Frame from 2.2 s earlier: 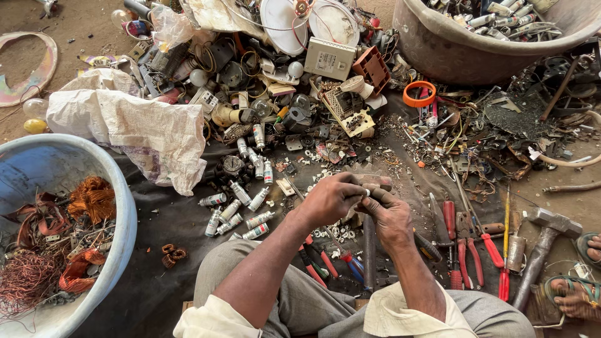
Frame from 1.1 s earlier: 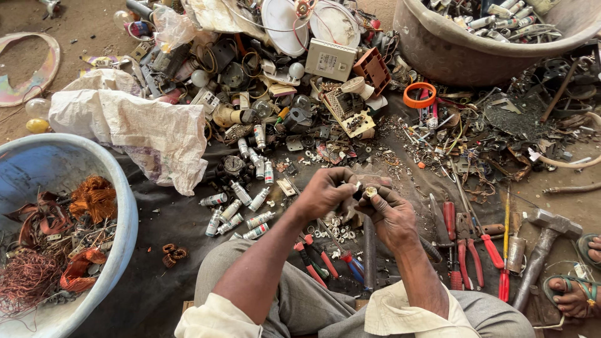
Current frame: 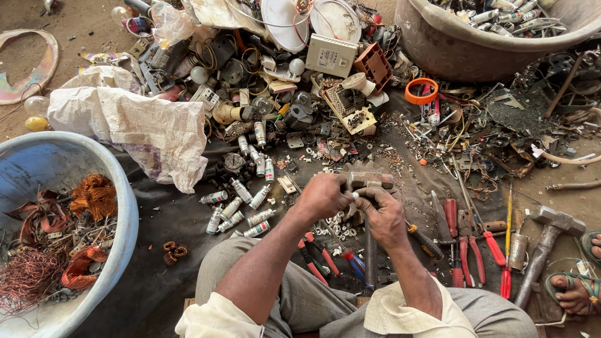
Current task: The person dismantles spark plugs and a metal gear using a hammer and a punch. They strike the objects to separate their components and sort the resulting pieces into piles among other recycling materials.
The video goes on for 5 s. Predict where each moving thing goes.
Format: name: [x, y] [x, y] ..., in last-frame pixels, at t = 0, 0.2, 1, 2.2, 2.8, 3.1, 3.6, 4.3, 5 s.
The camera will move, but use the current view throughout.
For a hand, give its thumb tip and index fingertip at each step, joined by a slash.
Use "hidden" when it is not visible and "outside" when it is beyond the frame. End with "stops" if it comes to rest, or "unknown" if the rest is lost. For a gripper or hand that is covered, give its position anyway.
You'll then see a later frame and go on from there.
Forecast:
small metal-handled hammer: [370, 235] [370, 235] [370, 235] [370, 235] [370, 235] [375, 210] [371, 191] [371, 195] [364, 193]
white spark plug: [355, 195] [351, 192] [346, 192] [370, 177] hidden hidden hidden hidden hidden
white spark plug with red-green label: [269, 170] [269, 170] [269, 170] hidden [285, 148] [337, 183] stops
left hand: [351, 196]/[344, 198] [348, 198]/[343, 197] [343, 167]/[346, 172] [266, 155]/[265, 159] [284, 157]/[281, 161] [331, 188]/[327, 182] [329, 186]/[331, 185] stops
right hand: [357, 202]/[357, 195] [362, 199]/[359, 194] [349, 215]/[348, 190] [378, 188]/[375, 184] [362, 235]/[383, 215] [356, 223]/[359, 223] [365, 218]/[368, 222] [370, 215]/[371, 231] [369, 208]/[367, 224]

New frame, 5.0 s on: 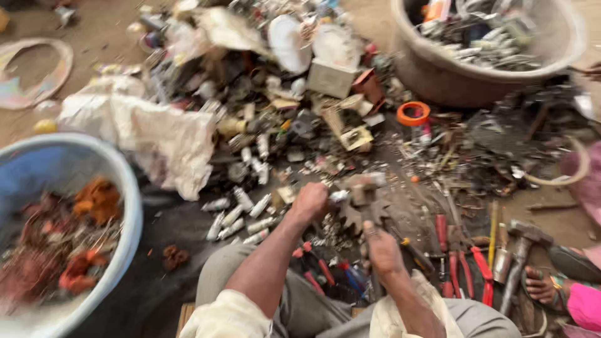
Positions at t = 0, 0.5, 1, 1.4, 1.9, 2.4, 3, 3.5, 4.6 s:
small metal-handled hammer: [365, 207] [369, 204] [518, 266] [390, 195] [374, 203] [372, 208] [366, 206] [367, 223] [360, 224]
white woven sack: [143, 134] [143, 134] [143, 134] [143, 134] [143, 134] [143, 134] [143, 134] [143, 134] [263, 55]
white spark plug with red-green label: [338, 196] [341, 196] [342, 198] [340, 199] [343, 197] [342, 200] [341, 198] [323, 187] [323, 187]
left hand: [325, 199]/[328, 199] [327, 201]/[332, 197] [326, 201]/[333, 196] [328, 198]/[336, 192] [331, 200]/[335, 202] [329, 202]/[329, 206] [327, 208]/[325, 208] [206, 146]/[172, 136] outside
right hand: [366, 224]/[363, 240] [370, 226]/[368, 239] [483, 263]/[439, 244] [392, 227]/[381, 235] [382, 224]/[372, 239] [380, 222]/[375, 238] [371, 223]/[364, 242] [362, 223]/[356, 241] [341, 215]/[387, 159]

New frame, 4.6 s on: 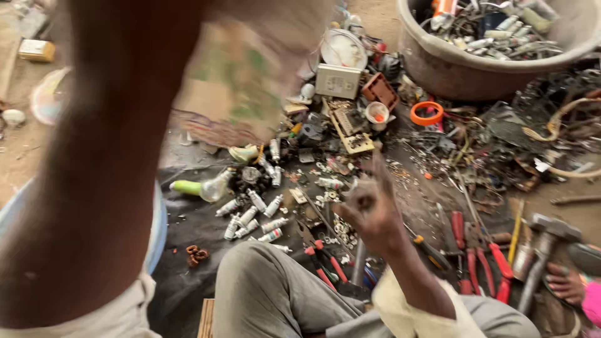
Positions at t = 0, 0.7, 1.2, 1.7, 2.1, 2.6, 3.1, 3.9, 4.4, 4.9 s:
small metal-handled hammer: [361, 246] [361, 246] [361, 246] [361, 246] [373, 208] [390, 187] [408, 192] [411, 198] [417, 195] [390, 193]
white woven sack: [239, 80] [503, 133] outside [579, 158] stops
white spark plug with red-green label: [330, 183] [330, 183] [330, 183] [330, 183] [333, 168] [350, 192] stops
left hand: [196, 12]/[195, 36] [306, 157]/[310, 159] [319, 190]/[315, 188] [326, 186]/[329, 177] [338, 177]/[335, 164] [343, 200]/[345, 197] [344, 199]/[342, 197] [336, 194]/[342, 193] [336, 196]/[347, 187] [346, 197]/[346, 200]

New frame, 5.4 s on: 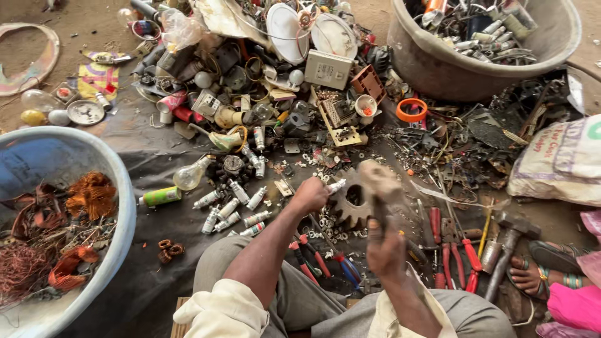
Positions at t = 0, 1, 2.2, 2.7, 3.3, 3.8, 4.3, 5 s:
small metal-handled hammer: [379, 199] [362, 198] [383, 190] [370, 192] [366, 215] [359, 200] stops
white spark plug with red-green label: [335, 186] [333, 185] [335, 185] [335, 185] [336, 189] [333, 208] [320, 194] [332, 205]
left hand: [330, 190]/[327, 194] [321, 194]/[323, 193] [324, 193]/[321, 195] [332, 192]/[326, 200] [331, 195]/[331, 190] [328, 207]/[333, 204] [326, 194]/[305, 197] [332, 192]/[327, 203]
right hand: [373, 222]/[374, 222] [360, 216]/[376, 222] [378, 220]/[391, 208] [368, 219]/[376, 213] [358, 220]/[356, 238] [357, 218]/[348, 210] [342, 220]/[347, 207] [339, 218]/[338, 208]

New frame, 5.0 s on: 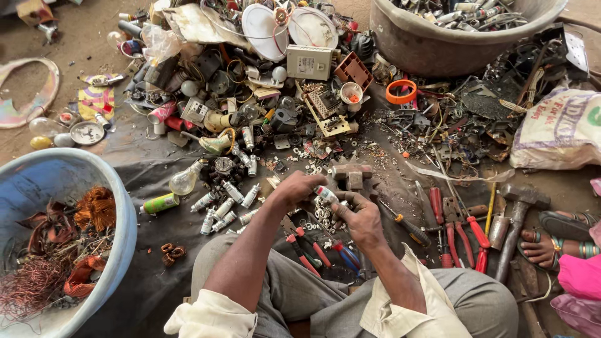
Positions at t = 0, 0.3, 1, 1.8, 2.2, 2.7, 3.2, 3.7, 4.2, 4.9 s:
white spark plug with red-green label: [326, 194] [327, 194] [332, 200] [340, 206] [331, 200] [330, 202] [331, 196] stops
left hand: [325, 181]/[322, 193] [325, 174]/[327, 189] [328, 190]/[325, 196] [295, 186]/[291, 180] [329, 204]/[333, 194] [332, 206]/[332, 200] [328, 193]/[329, 197] [326, 192]/[328, 195] [331, 195]/[333, 195] [328, 190]/[328, 195]
right hand: [333, 206]/[332, 197] [337, 204]/[339, 194] [342, 204]/[338, 202] [345, 203]/[336, 196] [332, 205]/[336, 190] stops

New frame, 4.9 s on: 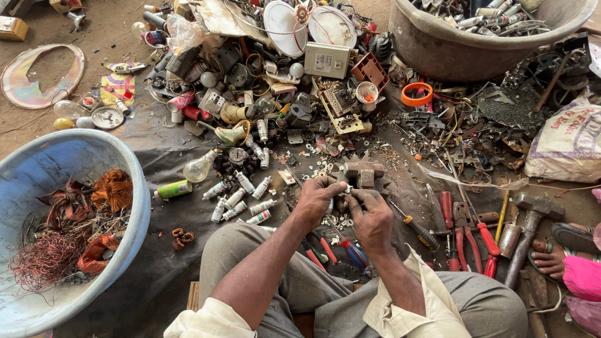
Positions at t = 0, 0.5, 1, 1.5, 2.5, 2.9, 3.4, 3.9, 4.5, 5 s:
white spark plug with red-green label: [347, 189] [348, 193] [345, 190] [352, 192] [350, 197] [352, 194] [349, 219] [351, 191] [360, 202] [354, 199]
left hand: [343, 183]/[343, 188] [345, 187]/[343, 194] [340, 183]/[340, 188] [348, 188]/[348, 194] [346, 192]/[346, 195] [344, 185]/[349, 184] [316, 161]/[329, 164] [347, 186]/[354, 191] [339, 177]/[343, 185] [350, 192]/[354, 180]
right hand: [348, 197]/[351, 192] [346, 200]/[350, 200] [351, 197]/[349, 193] [352, 198]/[354, 196] [361, 198]/[356, 198] [358, 199]/[354, 199] [344, 223]/[343, 221] [351, 200]/[354, 193] [362, 205]/[363, 209] [348, 202]/[350, 189]

